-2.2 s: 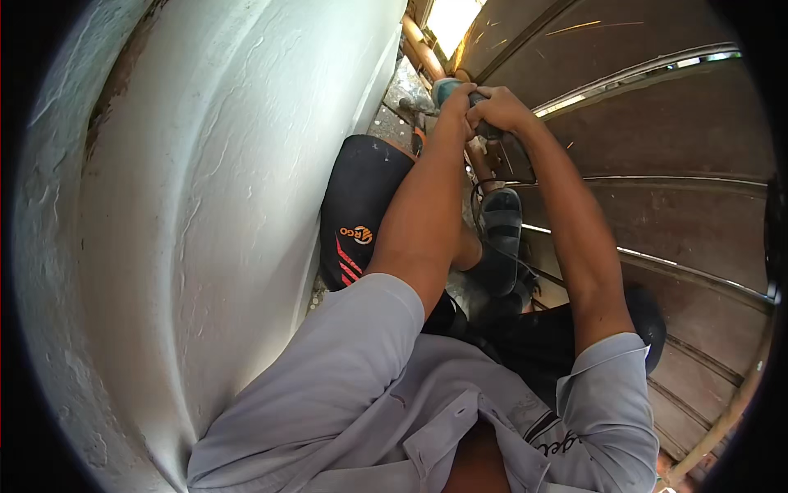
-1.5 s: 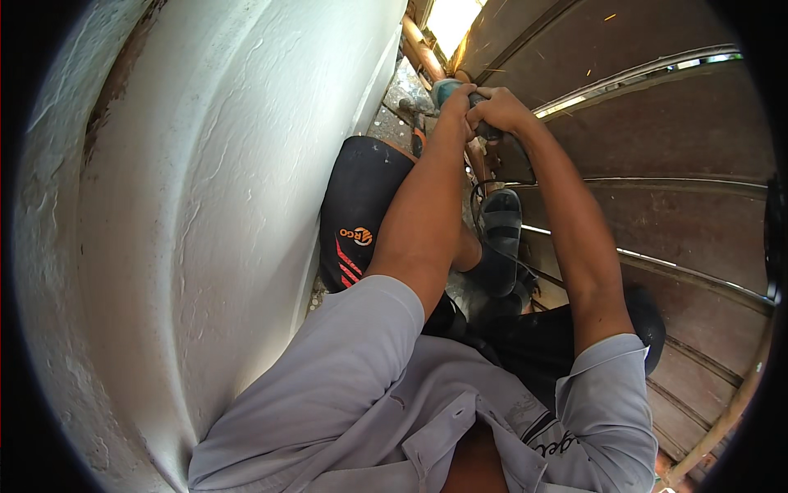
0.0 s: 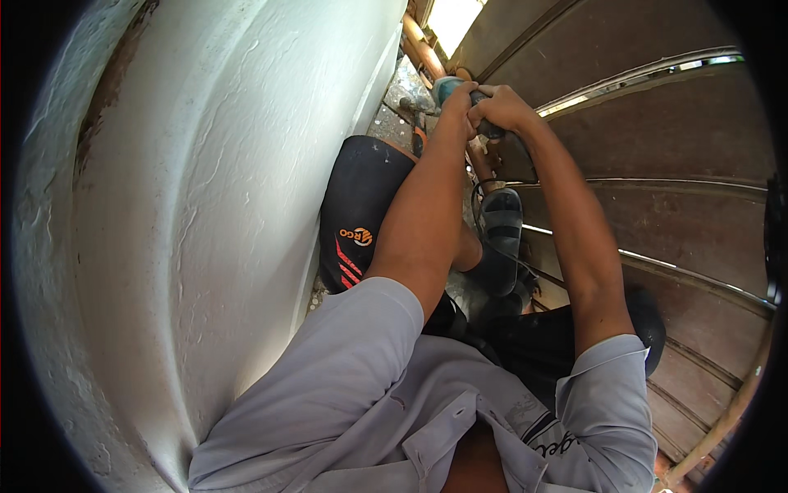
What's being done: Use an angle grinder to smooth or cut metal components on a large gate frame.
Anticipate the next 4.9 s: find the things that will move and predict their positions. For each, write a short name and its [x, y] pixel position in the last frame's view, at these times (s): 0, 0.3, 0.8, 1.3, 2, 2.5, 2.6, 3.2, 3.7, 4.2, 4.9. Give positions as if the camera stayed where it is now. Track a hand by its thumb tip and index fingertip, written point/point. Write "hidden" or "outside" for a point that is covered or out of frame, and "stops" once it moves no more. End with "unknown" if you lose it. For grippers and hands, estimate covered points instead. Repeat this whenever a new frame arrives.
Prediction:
right hand: [474, 116]/[471, 103] [475, 116]/[472, 104] [474, 114]/[471, 104] [475, 116]/[473, 105] [479, 116]/[475, 102] [479, 116]/[475, 100] [475, 114]/[472, 100] [478, 114]/[475, 102] [477, 114]/[473, 102] [481, 116]/[478, 102] [501, 150]/[496, 118]

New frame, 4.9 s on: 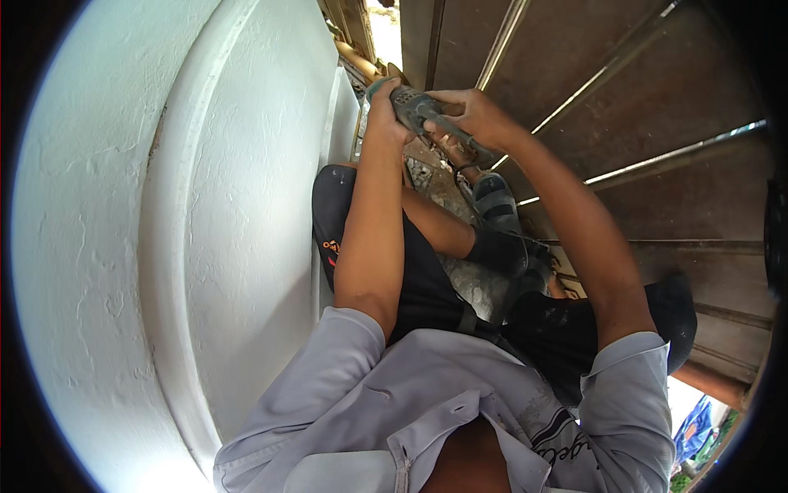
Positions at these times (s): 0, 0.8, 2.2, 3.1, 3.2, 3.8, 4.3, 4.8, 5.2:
teal and grey angle grinder: [401, 102] [348, 124] [346, 129] [363, 120] [354, 126] [354, 128] [352, 126] [344, 133] [350, 129]
hammer with orange and black handle: [388, 140] [388, 140] [404, 120] [422, 111] [418, 106] [427, 103] [408, 125] [428, 82] [431, 81]
left hand: [395, 78]/[403, 83] [344, 101]/[366, 110] [322, 115]/[364, 116] [336, 107]/[380, 98] [326, 113]/[369, 102] [328, 117]/[377, 102] [325, 120]/[375, 100] [315, 126]/[369, 98] [321, 122]/[372, 97]
right hand: [434, 126]/[426, 101] [430, 198]/[435, 200] [404, 145]/[410, 149] [427, 130]/[435, 135] [420, 125]/[424, 133] [428, 124]/[434, 137] [414, 142]/[423, 148] [421, 97]/[428, 104] [435, 104]/[439, 115]

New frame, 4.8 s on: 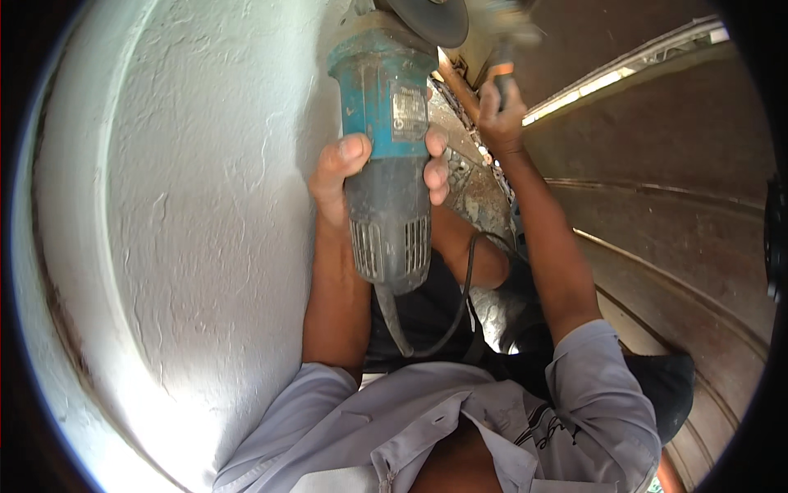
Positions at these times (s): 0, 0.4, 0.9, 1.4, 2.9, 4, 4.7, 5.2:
teal and grey angle grinder: [385, 148] [394, 142] [405, 140] [403, 132] [376, 124] [362, 110] [359, 110] [363, 100]
hammer with orange and black handle: [501, 68] [504, 67] [496, 103] [458, 125] [438, 163] stops
left hand: [340, 137]/[428, 92] [351, 133]/[434, 89] [370, 125]/[443, 92] [368, 124]/[438, 89] [384, 90]/[400, 115] [364, 77]/[384, 94] [351, 69]/[372, 77] [366, 66]/[384, 80]
right hand: [485, 83]/[490, 90] [499, 94]/[500, 106] [488, 127]/[493, 122] [467, 152]/[477, 147] [592, 492]/[647, 437] [615, 458]/[643, 421] [624, 445]/[652, 397] [633, 455]/[663, 416]

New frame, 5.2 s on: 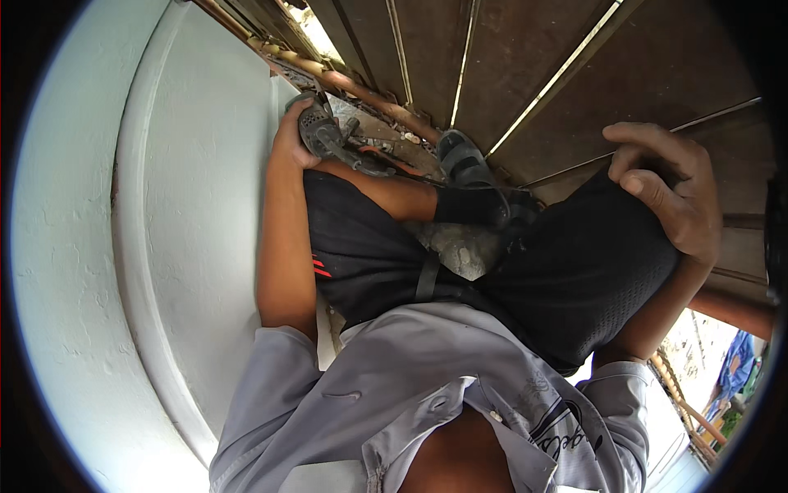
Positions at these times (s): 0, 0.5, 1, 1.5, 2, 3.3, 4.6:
teal and grey angle grinder: [315, 123] [313, 124] [312, 123] [312, 126] [319, 125] [322, 80] hidden
left hand: [310, 99]/[325, 109] [310, 99]/[325, 111] [311, 100]/[325, 112] [311, 100]/[324, 110] [314, 94]/[330, 106] [328, 72]/[336, 64] unknown
right hand: [625, 181]/[613, 135] [626, 206]/[612, 132] [635, 227]/[620, 138] [634, 220]/[621, 143] [626, 190]/[613, 127] [561, 143]/[537, 91] unknown

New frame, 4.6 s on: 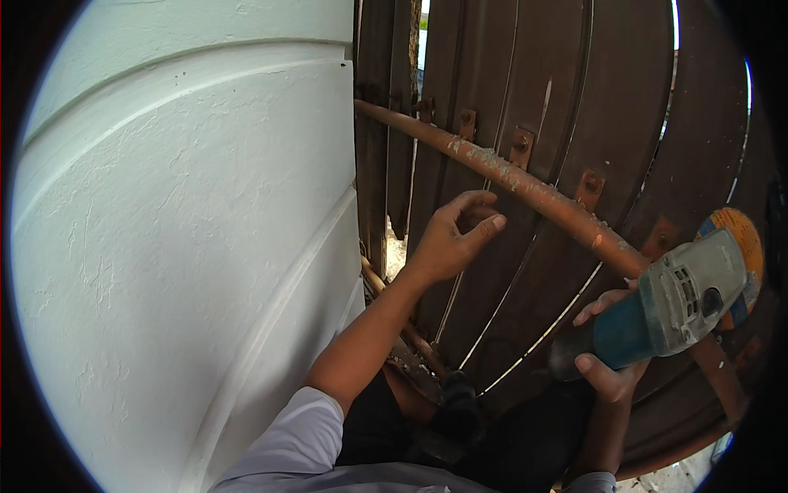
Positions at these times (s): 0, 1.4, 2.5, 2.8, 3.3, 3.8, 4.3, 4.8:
teal and grey angle grinder: [640, 320] [598, 351] [484, 370] [494, 389] [470, 391] [493, 384] [553, 452] [587, 367]
left hand: [501, 220]/[493, 200] [333, 421]/[329, 409] [347, 471]/[340, 456] [368, 461]/[353, 452] [450, 452]/[394, 427] outside/[442, 492] outside/[413, 492] [605, 323]/[514, 372]
right hand: [574, 359]/[615, 284] [541, 395]/[574, 323] [481, 390]/[475, 354] [493, 416]/[487, 383] [487, 413]/[483, 378] [523, 416]/[507, 369] [609, 479]/[584, 429] [651, 403]/[603, 354]

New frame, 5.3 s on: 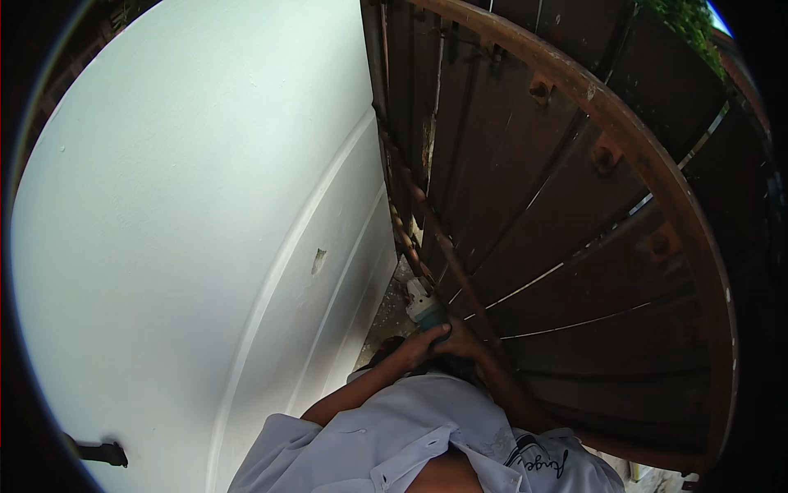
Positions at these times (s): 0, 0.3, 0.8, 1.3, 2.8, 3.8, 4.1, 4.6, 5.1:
teal and grey angle grinder: [428, 318] [419, 308] [430, 282] [429, 260] [416, 254] [418, 216] stops
left hand: [444, 326]/[450, 328] [434, 320]/[439, 324] [425, 307]/[432, 315] [439, 323]/[435, 316] [419, 305]/[419, 304] [430, 216]/[432, 223] stops
right hand: [433, 351]/[438, 311] [416, 349]/[432, 307] [425, 316]/[431, 290] [421, 286]/[425, 270] [410, 268]/[409, 268] [418, 241]/[426, 227] stops

